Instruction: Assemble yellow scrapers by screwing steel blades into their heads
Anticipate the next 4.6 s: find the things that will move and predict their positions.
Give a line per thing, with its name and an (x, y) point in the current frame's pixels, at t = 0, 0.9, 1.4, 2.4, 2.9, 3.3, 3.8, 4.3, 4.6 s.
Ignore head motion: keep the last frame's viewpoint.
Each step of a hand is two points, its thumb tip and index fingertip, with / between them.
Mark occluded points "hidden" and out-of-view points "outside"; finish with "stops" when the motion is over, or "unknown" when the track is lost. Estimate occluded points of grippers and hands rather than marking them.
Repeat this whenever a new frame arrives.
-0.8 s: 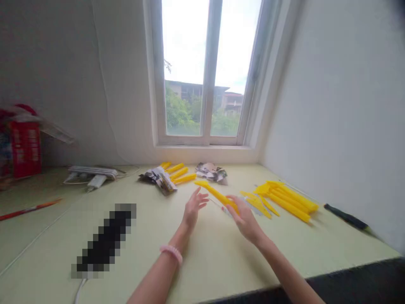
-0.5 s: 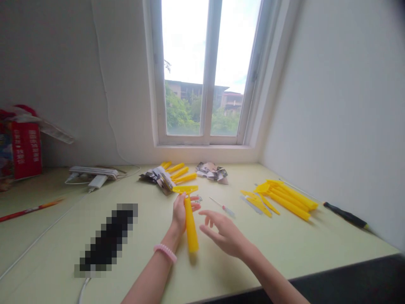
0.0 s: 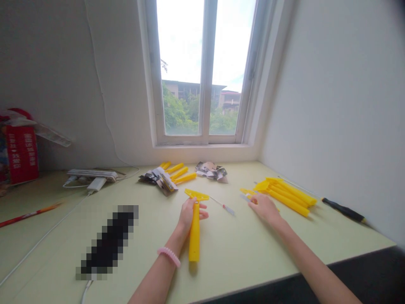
yellow scraper handle: (196, 226) (199, 232) (198, 235) (194, 237) (196, 241) (196, 243) (194, 245) stops
steel scraper blade: (241, 199) (222, 190) (200, 198) (219, 194) (216, 201) (207, 204) (204, 203) (202, 203) (201, 202)
left hand: (196, 198)/(200, 201) (205, 206)/(206, 204) (204, 204)/(205, 201) (201, 200)/(201, 203) (206, 206)/(208, 207) (208, 207)/(209, 206) (206, 204)/(206, 209) (200, 200)/(201, 206) (198, 200)/(199, 205)

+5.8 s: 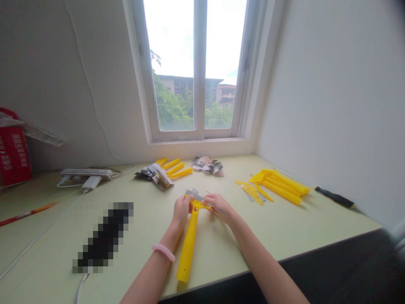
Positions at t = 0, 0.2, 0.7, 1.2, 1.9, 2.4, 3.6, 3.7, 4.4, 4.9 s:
yellow scraper handle: (190, 238) (194, 239) (206, 241) (208, 240) (209, 235) (209, 236) (208, 237) (208, 237) (208, 235) (210, 232)
steel scraper blade: (196, 196) (198, 196) (199, 200) (199, 199) (201, 197) (201, 198) (201, 198) (204, 200) hidden hidden
yellow plastic clamp plate: (252, 193) (252, 193) (252, 193) (252, 193) (247, 187) (249, 188) (202, 192) (200, 196) (197, 200) (200, 198)
right hand: (204, 203)/(205, 204) (206, 203)/(207, 204) (209, 203)/(209, 205) (208, 202)/(209, 203) (244, 187)/(243, 185) (251, 190)/(252, 189) (207, 189)/(206, 188) (207, 190)/(205, 189) (204, 197)/(204, 196) (206, 196)/(206, 194)

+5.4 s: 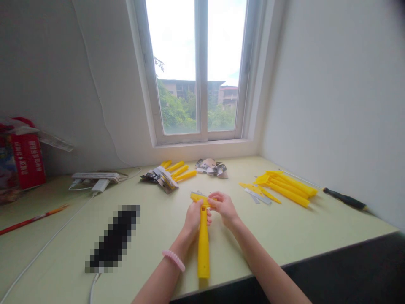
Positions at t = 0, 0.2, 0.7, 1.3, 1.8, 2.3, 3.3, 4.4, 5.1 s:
yellow scraper handle: (204, 236) (200, 238) (199, 242) (198, 242) (199, 242) (198, 243) (197, 242) (191, 228) (192, 230)
yellow plastic clamp plate: (202, 199) (203, 201) (211, 206) (210, 206) (212, 209) (211, 208) (210, 208) (185, 198) (189, 197)
left hand: (203, 200)/(207, 204) (202, 200)/(205, 205) (207, 205)/(210, 210) (206, 206)/(211, 212) (210, 207)/(214, 214) (207, 206)/(211, 213) (208, 206)/(212, 213) (185, 197)/(187, 200) (188, 197)/(191, 201)

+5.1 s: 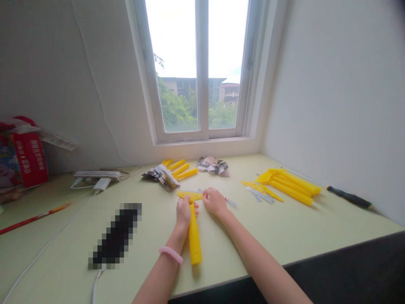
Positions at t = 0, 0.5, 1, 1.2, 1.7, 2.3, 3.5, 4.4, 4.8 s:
yellow scraper handle: (194, 228) (194, 229) (198, 237) (198, 238) (198, 238) (192, 227) (193, 228) stops
yellow plastic clamp plate: (190, 196) (193, 196) (211, 206) (211, 207) (210, 207) (185, 195) (191, 195) stops
left hand: (190, 195)/(192, 200) (194, 196)/(196, 200) (208, 203)/(211, 206) (209, 203)/(211, 206) (209, 204)/(212, 207) (186, 195)/(188, 198) (190, 195)/(193, 198) (193, 197)/(196, 199) (194, 197)/(197, 200)

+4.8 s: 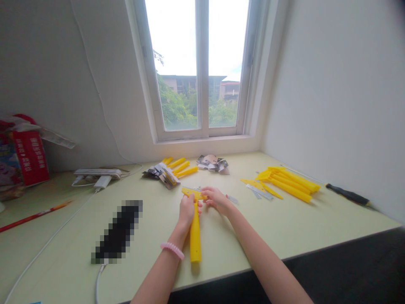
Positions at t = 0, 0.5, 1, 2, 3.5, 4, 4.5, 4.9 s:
yellow scraper handle: (196, 226) (195, 226) (196, 226) (200, 206) (182, 202) (180, 205) stops
yellow plastic clamp plate: (194, 193) (196, 194) (196, 193) (202, 190) (182, 177) (184, 178) (187, 180) (189, 181)
left hand: (194, 194)/(197, 197) (196, 194)/(200, 198) (197, 193)/(200, 197) (200, 209)/(209, 192) (187, 188)/(179, 177) (185, 189)/(179, 177) (187, 190)/(182, 178) (189, 192)/(184, 179)
right hand: (201, 194)/(200, 192) (203, 197)/(205, 198) (206, 196)/(207, 196) (210, 192)/(209, 193) (204, 193)/(200, 193) (202, 192)/(201, 196) (203, 193)/(202, 199) (208, 192)/(202, 192)

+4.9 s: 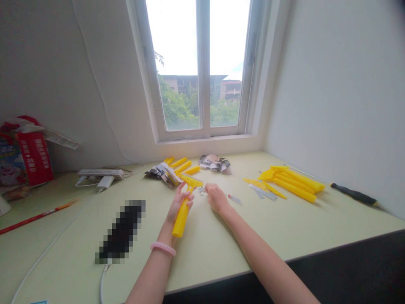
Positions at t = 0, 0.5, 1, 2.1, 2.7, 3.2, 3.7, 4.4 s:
yellow scraper handle: (184, 208) (186, 212) (186, 213) (187, 211) (189, 212) (189, 213) (190, 213) (192, 215)
yellow plastic clamp plate: (192, 181) (197, 183) (197, 184) (195, 185) (197, 186) (198, 186) (198, 186) (201, 187)
small clear-handled screwdriver: (232, 198) (232, 198) (232, 198) (228, 184) (224, 187) stops
left hand: (191, 192)/(186, 179) (196, 195)/(191, 181) (197, 196)/(193, 182) (196, 195)/(189, 182) (197, 196)/(192, 184) (198, 197)/(193, 185) (199, 197)/(194, 184) (202, 199)/(196, 185)
right hand: (210, 192)/(205, 192) (207, 185)/(205, 184) (206, 188)/(205, 186) (231, 183)/(231, 185) (226, 185)/(225, 186) (226, 186)/(225, 187) (226, 185)/(225, 187) (230, 183)/(227, 184)

